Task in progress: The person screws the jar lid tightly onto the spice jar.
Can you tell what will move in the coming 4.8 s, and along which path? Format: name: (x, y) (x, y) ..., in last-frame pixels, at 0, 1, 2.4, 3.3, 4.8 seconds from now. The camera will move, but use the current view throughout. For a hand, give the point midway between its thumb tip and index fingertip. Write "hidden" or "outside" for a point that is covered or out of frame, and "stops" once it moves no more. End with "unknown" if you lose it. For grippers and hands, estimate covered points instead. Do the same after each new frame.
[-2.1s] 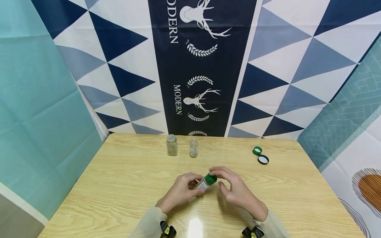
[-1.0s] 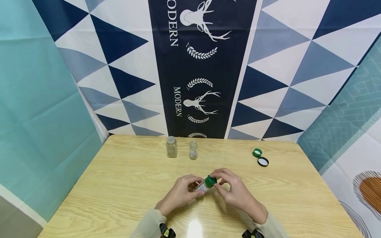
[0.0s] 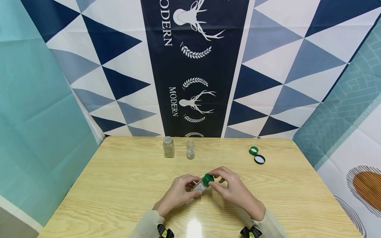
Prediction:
small clear spice jar with label: (201, 186) (200, 186) (201, 187) (201, 185) (205, 173)
green jar lid: (208, 179) (207, 179) (209, 181) (208, 177) (205, 163)
left hand: (208, 186) (208, 186) (209, 187) (209, 184) (209, 169)
right hand: (215, 179) (216, 180) (214, 180) (215, 178) (214, 163)

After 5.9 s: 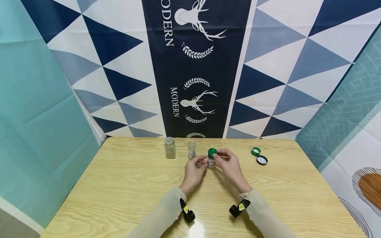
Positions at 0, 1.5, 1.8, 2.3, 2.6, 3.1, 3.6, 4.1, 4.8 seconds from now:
small clear spice jar with label: (211, 161) (214, 152) stops
green jar lid: (212, 153) (214, 142) stops
left hand: (214, 161) (215, 149) (216, 148) (217, 150) (217, 155) (204, 159) (193, 148) (193, 149) (196, 152)
right hand: (221, 153) (224, 142) (225, 141) (227, 142) (227, 142) (221, 139) (208, 137) (204, 139) (202, 147)

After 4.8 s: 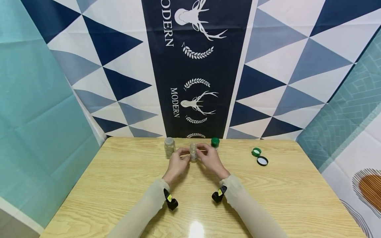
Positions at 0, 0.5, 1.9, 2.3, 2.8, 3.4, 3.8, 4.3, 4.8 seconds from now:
small clear round spice jar: (193, 153) (194, 157) (197, 172) (197, 176) (199, 180) (200, 186) (200, 187) (200, 190) (201, 192)
left hand: (196, 153) (198, 158) (202, 173) (203, 177) (204, 182) (205, 187) (206, 189) (206, 192) (207, 193)
right hand: (202, 148) (203, 153) (206, 169) (207, 173) (207, 178) (209, 183) (210, 184) (210, 188) (210, 189)

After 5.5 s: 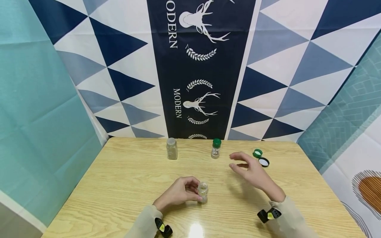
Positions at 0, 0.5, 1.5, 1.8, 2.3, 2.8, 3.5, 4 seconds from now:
green jar lid: (257, 153) (257, 153) (257, 153) (257, 153) (258, 153) (258, 152) (255, 151) (248, 156)
right hand: (236, 161) (256, 145) (266, 144) (263, 146) (264, 150) (264, 150) (261, 149) (253, 155)

